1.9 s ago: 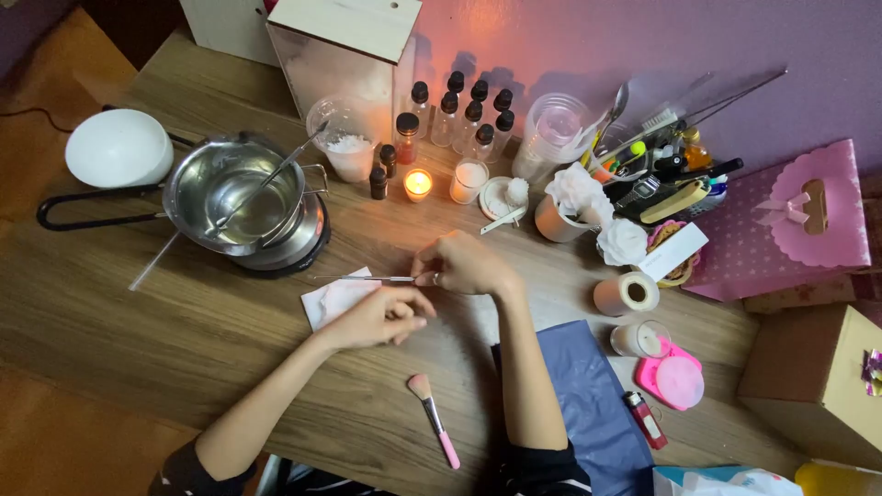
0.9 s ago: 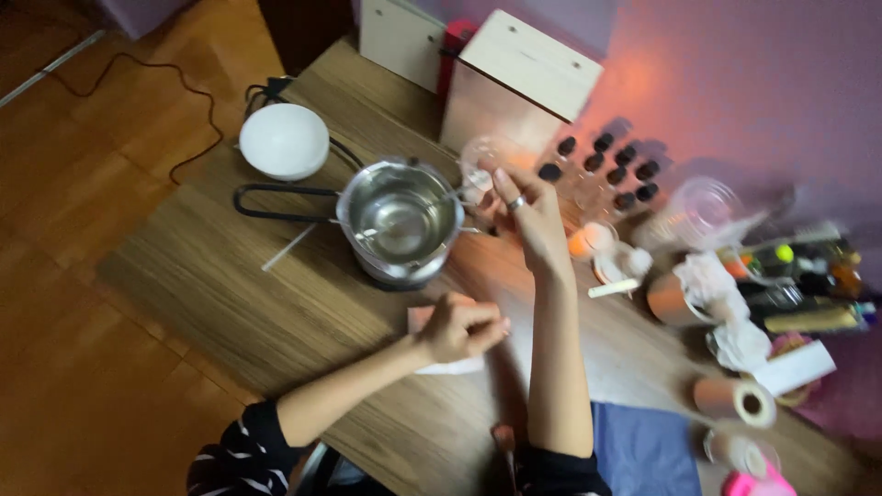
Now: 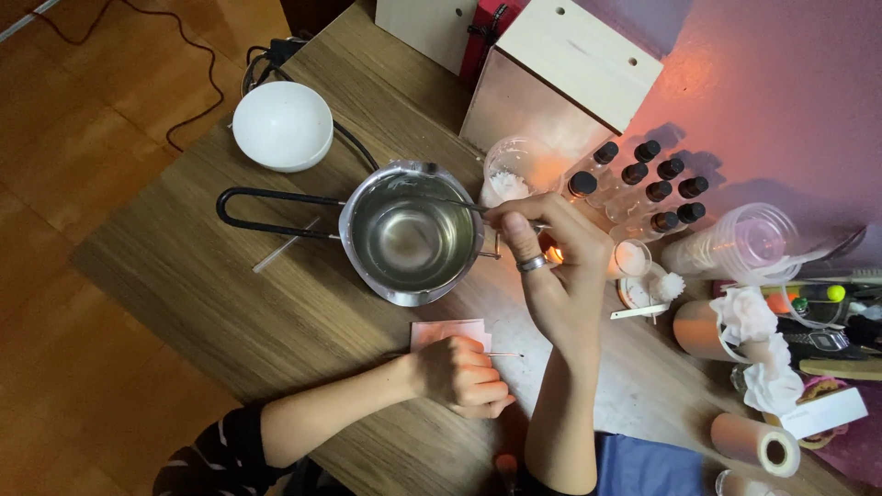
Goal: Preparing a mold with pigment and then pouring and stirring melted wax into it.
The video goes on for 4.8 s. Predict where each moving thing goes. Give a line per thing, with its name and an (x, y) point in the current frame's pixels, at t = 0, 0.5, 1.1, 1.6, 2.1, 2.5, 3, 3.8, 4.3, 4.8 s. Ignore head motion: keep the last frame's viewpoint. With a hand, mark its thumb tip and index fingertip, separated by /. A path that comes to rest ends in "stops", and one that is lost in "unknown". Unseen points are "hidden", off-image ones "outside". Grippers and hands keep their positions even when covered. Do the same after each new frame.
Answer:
long metal stirring spoon: (469, 207) (468, 209) (474, 204) (485, 216) (480, 213) (469, 212) (461, 220) (472, 236) (469, 230) (465, 224)
right hand: (508, 213)/(494, 229) (504, 214)/(490, 231) (525, 209)/(503, 216) (553, 211)/(529, 229) (523, 205)/(507, 227) (500, 205)/(486, 223) (496, 216)/(485, 223) (500, 231)/(487, 230) (485, 243)/(471, 233) (490, 231)/(476, 230)

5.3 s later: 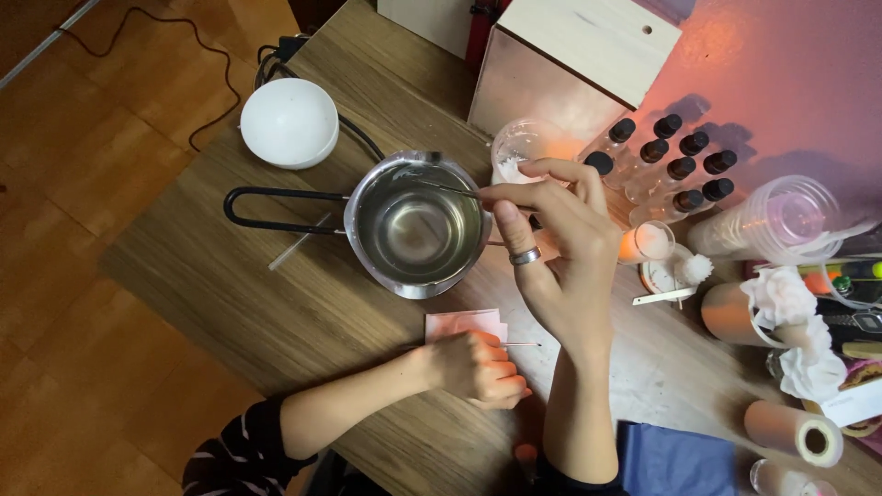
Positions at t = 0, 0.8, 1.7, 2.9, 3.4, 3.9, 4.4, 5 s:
long metal stirring spoon: (471, 194) (481, 190) (479, 191) (481, 201) (466, 196) (462, 245) stops
left hand: (529, 388)/(490, 383) (529, 387)/(488, 384) (530, 389)/(488, 386) (530, 392)/(489, 389) (523, 387)/(491, 389) (512, 391)/(489, 387) (493, 354)/(464, 359) (583, 465)/(593, 451)
right hand: (503, 202)/(482, 203) (522, 202)/(501, 205) (520, 200)/(499, 203) (528, 170)/(508, 192) (518, 167)/(507, 158) (615, 197)/(673, 158) outside outside

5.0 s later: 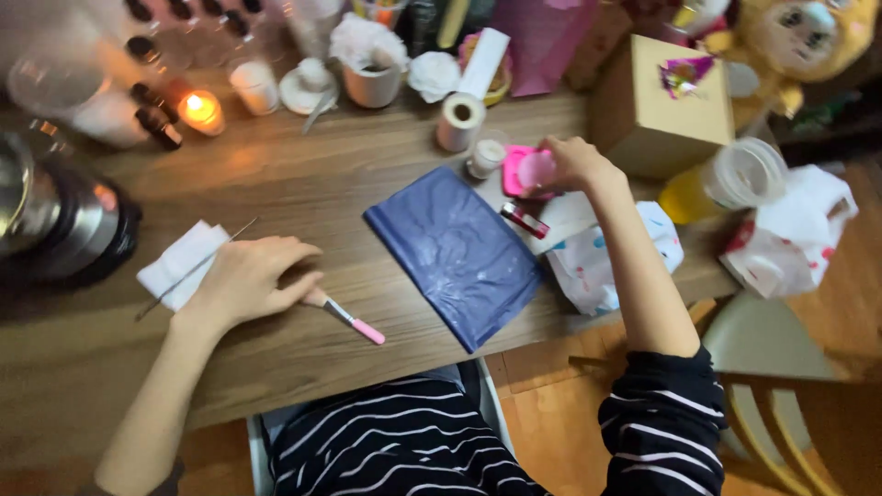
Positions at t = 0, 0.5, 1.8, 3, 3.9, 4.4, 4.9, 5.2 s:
pink-handled makeup brush: (342, 314) (343, 315) (225, 300) (169, 325) (312, 243) (312, 228) (390, 216) (363, 315)
round translucent silicone mold: (536, 169) (534, 196) (527, 217) (527, 217) (536, 216) (287, 243) (260, 243) (263, 225)
dark blue sheet mat: (453, 256) (453, 256) (454, 260) (341, 262) stops
left hand: (312, 274)/(312, 259) (311, 316)/(304, 314) (225, 306)/(224, 302) (178, 316)/(143, 294) (264, 261)/(286, 247) (277, 255)/(291, 241) (263, 228)/(277, 241) (259, 224)/(276, 225)
right hand: (534, 197)/(538, 151) (548, 183)/(556, 157) (483, 252)/(499, 244) (283, 340)/(251, 288) (535, 199)/(552, 174) (318, 228)/(320, 220) (384, 176)/(375, 192) (353, 307)/(340, 295)

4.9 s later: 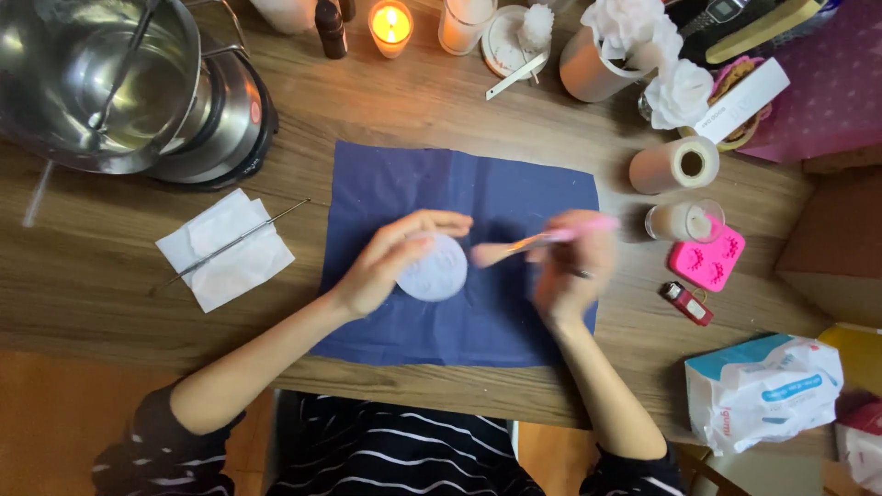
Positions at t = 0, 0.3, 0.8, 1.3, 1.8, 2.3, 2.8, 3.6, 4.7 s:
pink-handled makeup brush: (542, 240) (454, 312) (462, 288) (462, 276) (490, 260) (486, 285) (504, 286) (515, 291) (774, 290)
round translucent silicone mold: (431, 266) (434, 234) (434, 237) (437, 239) (431, 234) (438, 260) (437, 273) (441, 290) (402, 239)
left hand: (433, 237)/(438, 253) (427, 225)/(435, 220) (421, 224)/(464, 208) (414, 218)/(467, 207) (419, 227)/(447, 195) (444, 258)/(449, 261) (445, 270)/(459, 270) (443, 285)/(453, 287) (386, 210)/(412, 228)
right hand: (587, 223)/(559, 228) (464, 326)/(452, 303) (472, 333)/(468, 322) (460, 316)/(455, 297) (484, 283)/(491, 283) (473, 268)/(469, 257) (458, 277)/(462, 269) (465, 282)/(464, 286) (816, 290)/(751, 330)

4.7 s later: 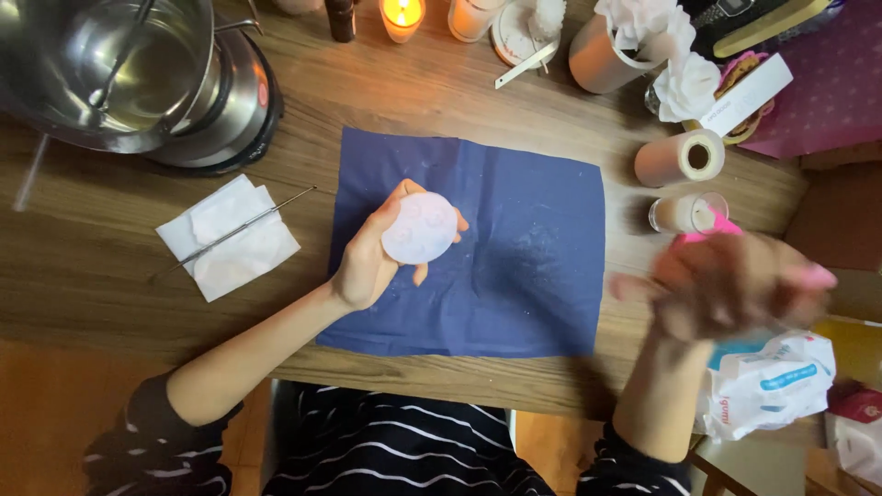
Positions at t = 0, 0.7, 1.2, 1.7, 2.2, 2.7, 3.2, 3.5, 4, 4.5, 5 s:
pink-handled makeup brush: (786, 280) (526, 228) (498, 238) (512, 235) (489, 237) (478, 247) (467, 258) (440, 294) (473, 264) (468, 261) (455, 292)
left hand: (400, 198)/(425, 217) (408, 201)/(466, 188) (400, 191)/(462, 182) (389, 184)/(450, 160) (387, 185)/(458, 170) (378, 186)/(462, 176) (361, 179)/(455, 169) (370, 186)/(461, 178) (376, 182)/(460, 174) (391, 189)/(466, 183) (397, 193)/(464, 183)
right hand: (828, 279)/(762, 319) (503, 206)/(516, 220) (488, 232)/(480, 232) (499, 226)/(488, 227) (471, 234)/(466, 228) (460, 242)/(456, 233) (449, 254)/(446, 241) (412, 294)/(421, 290) (464, 253)/(472, 253) (440, 258)/(443, 239) (433, 281)/(436, 284)

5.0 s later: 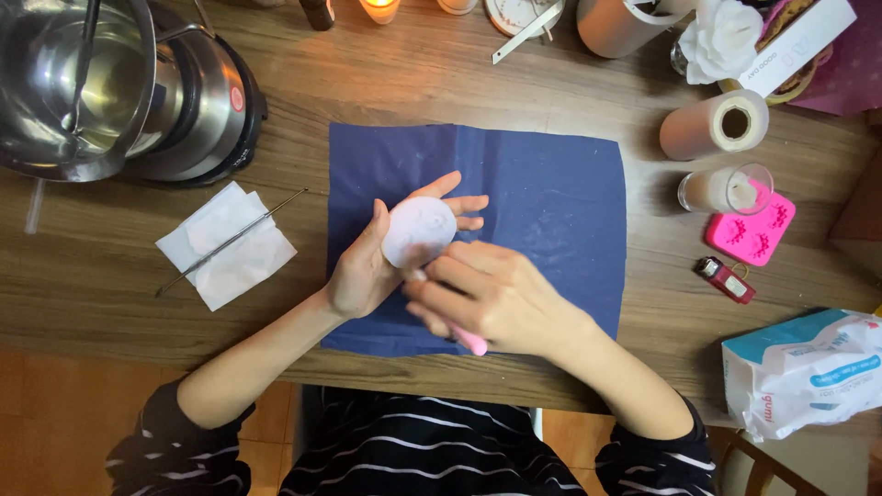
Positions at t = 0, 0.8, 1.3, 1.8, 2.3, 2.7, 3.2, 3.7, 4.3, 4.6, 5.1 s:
pink-handled makeup brush: (444, 303) (463, 310) (530, 283) (529, 236) (536, 218) (490, 251) (476, 245) (506, 207) (493, 256) (472, 255) (501, 254)
round translucent silicone mold: (419, 231) (428, 235) (423, 246) (424, 246) (428, 247) (431, 248) (430, 249) (427, 240) (432, 252) (435, 261) (436, 261)
left hand: (376, 198)/(458, 177) (443, 253)/(464, 198) (442, 249)/(455, 190) (437, 245)/(456, 195) (435, 243)/(459, 195) (439, 249)/(463, 197) (432, 243)/(460, 197) (438, 238)/(457, 190) (446, 252)/(458, 192) (456, 259)/(465, 208) (454, 258)/(467, 215)
right hand: (419, 293)/(424, 294) (450, 294)/(431, 292) (485, 280)/(486, 289) (500, 214)/(499, 225) (509, 196)/(515, 210) (449, 266)/(473, 266) (447, 255)/(455, 252) (484, 216)/(496, 221) (450, 253)/(448, 258) (452, 245)/(467, 261) (462, 259)/(464, 256)

